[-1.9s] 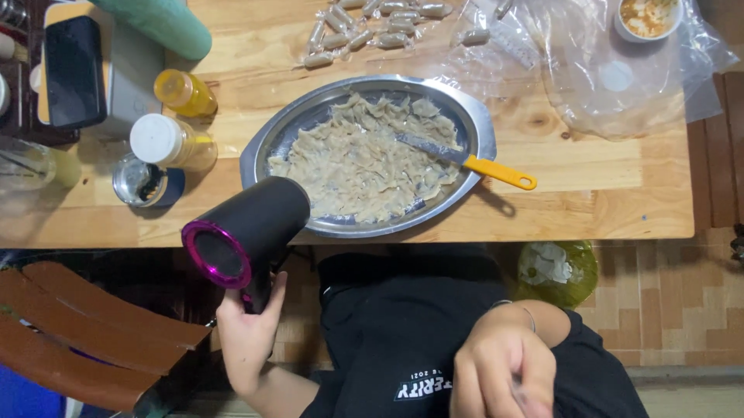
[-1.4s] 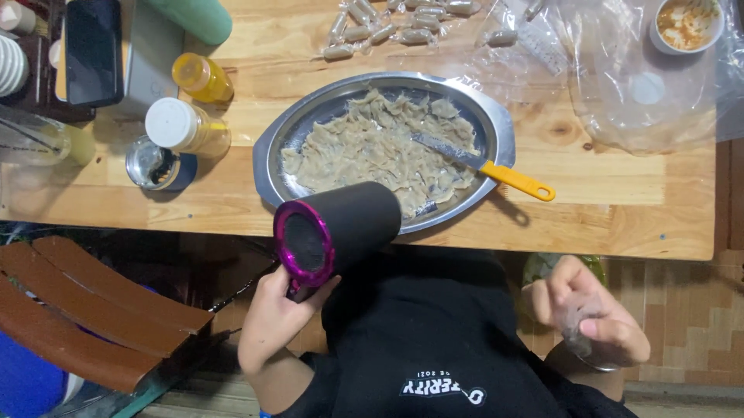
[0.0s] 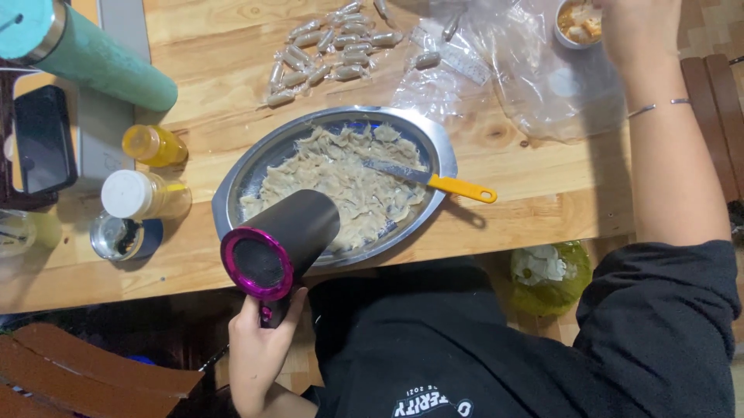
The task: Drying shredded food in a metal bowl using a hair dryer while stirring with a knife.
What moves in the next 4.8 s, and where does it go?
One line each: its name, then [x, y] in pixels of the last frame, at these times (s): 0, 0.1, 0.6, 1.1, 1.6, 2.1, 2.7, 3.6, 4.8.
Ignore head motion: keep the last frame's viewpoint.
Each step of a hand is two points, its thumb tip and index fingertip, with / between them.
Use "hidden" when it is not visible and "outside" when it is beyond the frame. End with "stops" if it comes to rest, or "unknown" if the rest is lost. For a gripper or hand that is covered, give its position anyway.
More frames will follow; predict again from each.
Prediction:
black and magenta hair dryer: [279, 244] [277, 243] [283, 245] [278, 245] [274, 247] [271, 245] [266, 245] [267, 244] [262, 238]
translucent piece of rice paper: hidden hidden [590, 11] [597, 10] [604, 9] [593, 52] [499, 374] outside [583, 119]
left hand: [304, 297]/[286, 290] [303, 297]/[285, 291] [305, 299]/[288, 297] [303, 299]/[285, 295] [299, 300]/[281, 290] [296, 298]/[278, 294] [292, 302]/[272, 296] [289, 300]/[271, 296] [284, 295]/[268, 286]
right hand: [615, 14]/[618, 9] [606, 18]/[602, 12] [617, 21]/[612, 23] [583, 18]/[569, 12] [615, 11]/[623, 2] [593, 48]/[596, 44] [545, 375]/[507, 399] [479, 388]/[506, 363] [583, 106]/[577, 76]

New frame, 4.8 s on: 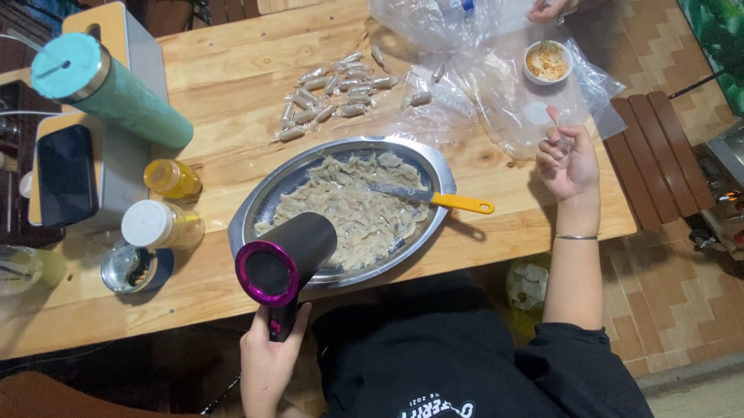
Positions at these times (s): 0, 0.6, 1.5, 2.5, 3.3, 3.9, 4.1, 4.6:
translucent piece of rice paper: [560, 142] [554, 144] [559, 147] [513, 177] [476, 383] [455, 368] [456, 288] [550, 60]
right hand: [560, 130]/[551, 108] [557, 137]/[548, 106] [575, 131]/[569, 114] [517, 182]/[527, 171] [489, 398]/[473, 403] [471, 373]/[473, 370] [485, 289]/[477, 283] [575, 67]/[568, 64]

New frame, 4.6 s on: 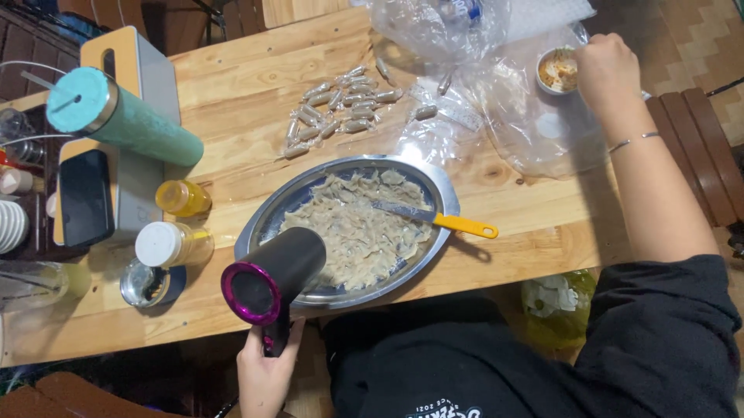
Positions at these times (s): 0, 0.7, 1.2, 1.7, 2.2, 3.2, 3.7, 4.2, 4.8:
black and magenta hair dryer: [273, 274] [271, 272] [271, 274] [265, 277] [265, 275] [270, 285] [276, 283] [286, 278] [286, 282]
translucent piece of rice paper: [567, 63] [550, 72] [565, 72] [562, 68] [554, 141] hidden hidden hidden hidden
right hand: [594, 70]/[587, 68] [566, 75]/[554, 74] [583, 70]/[567, 71] [582, 66]/[568, 62] [557, 126]/[557, 118] outside outside outside outside

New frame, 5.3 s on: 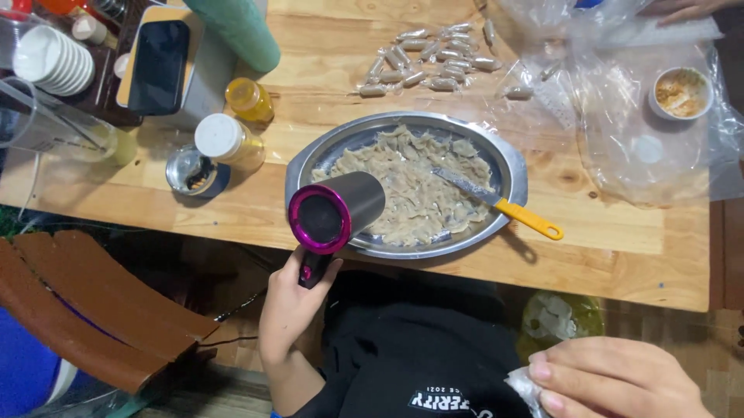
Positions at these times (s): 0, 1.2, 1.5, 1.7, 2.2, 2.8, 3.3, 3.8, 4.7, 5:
black and magenta hair dryer: [335, 212] [317, 207] [314, 209] [307, 210] [308, 209] [307, 209] [306, 211] [305, 209] [300, 210] [306, 212]
translucent piece of rice paper: [525, 389] [669, 95] [659, 97] [669, 88] [664, 90] [675, 88] [696, 87] [696, 101] hidden hidden
left hand: [339, 265]/[326, 252] [332, 263]/[316, 253] [330, 266]/[313, 255] [324, 265]/[306, 252] [325, 266]/[305, 251] [324, 264]/[304, 251] [325, 265]/[306, 252] [324, 265]/[303, 257] [317, 268]/[296, 258] [324, 269]/[307, 252]
right hand: [541, 393]/[536, 372] [673, 99]/[670, 105] [663, 97]/[660, 105] [675, 81]/[678, 90] [677, 81]/[673, 80] [687, 76]/[686, 80] [713, 78]/[705, 80] [703, 105]/[701, 93] outside outside

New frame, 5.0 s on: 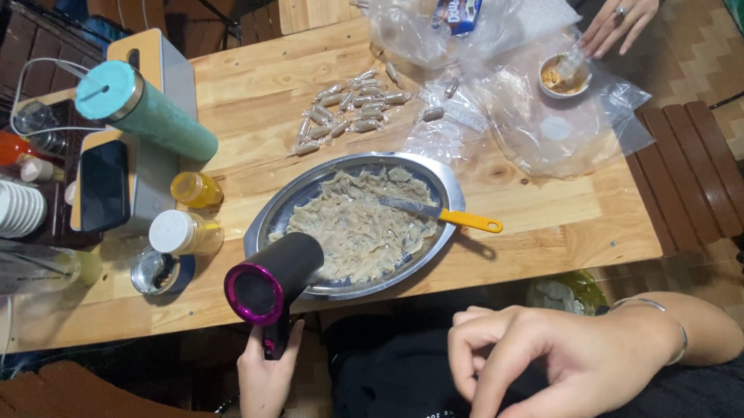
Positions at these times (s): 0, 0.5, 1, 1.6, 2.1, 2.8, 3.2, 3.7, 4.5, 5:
black and magenta hair dryer: [272, 278] [274, 274] [282, 271] [263, 279] [256, 290] [262, 302] [298, 317] [295, 346] [299, 342] [308, 328]
yellow-handled knife: [442, 214] [442, 214] [442, 214] [442, 214] [442, 214] [442, 214] [436, 217] [421, 230] [413, 224] [416, 183]
left hand: [301, 328]/[283, 315] [301, 324]/[286, 322] [301, 318]/[287, 310] [277, 343]/[269, 335] [263, 349]/[252, 339] [283, 361]/[274, 364] [310, 367]/[293, 358] [322, 391]/[289, 372] [317, 390]/[293, 371] [316, 377]/[301, 358]
right hand: outside [597, 305]/[550, 310] [577, 195]/[545, 203] [500, 137]/[497, 134] [508, 135]/[510, 136] [471, 206]/[463, 171] [457, 238]/[461, 214] [426, 242]/[423, 235] [424, 230]/[422, 225] [426, 173]/[421, 173]

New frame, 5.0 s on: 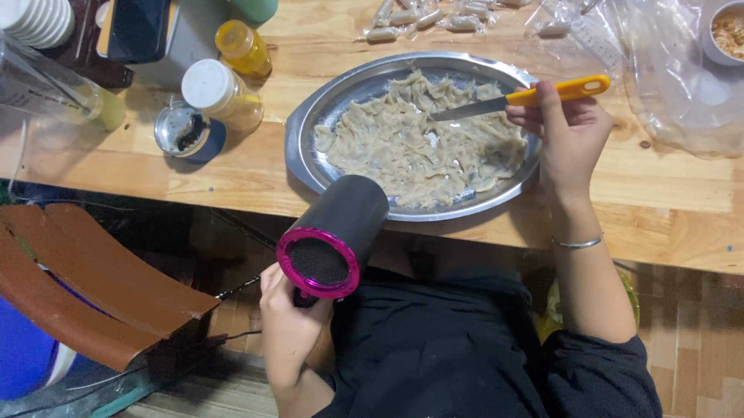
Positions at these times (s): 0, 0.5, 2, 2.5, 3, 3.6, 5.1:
black and magenta hair dryer: [334, 237] [336, 236] [340, 231] [343, 233] [340, 234] [338, 235] [333, 217]
yellow-handled knife: [511, 101] [518, 74] [501, 141] [503, 148] [507, 137] [509, 120] [510, 161]
left hand: [329, 290]/[319, 266] [331, 289]/[321, 265] [335, 285]/[322, 268] [334, 285]/[324, 265] [334, 286]/[322, 266] [335, 286]/[321, 263] [321, 267]/[307, 266]
right hand: [542, 82]/[528, 85] [543, 49]/[537, 48] [521, 119]/[512, 145] [529, 122]/[515, 147] [539, 114]/[522, 135] [540, 100]/[520, 118] [618, 147]/[618, 137]

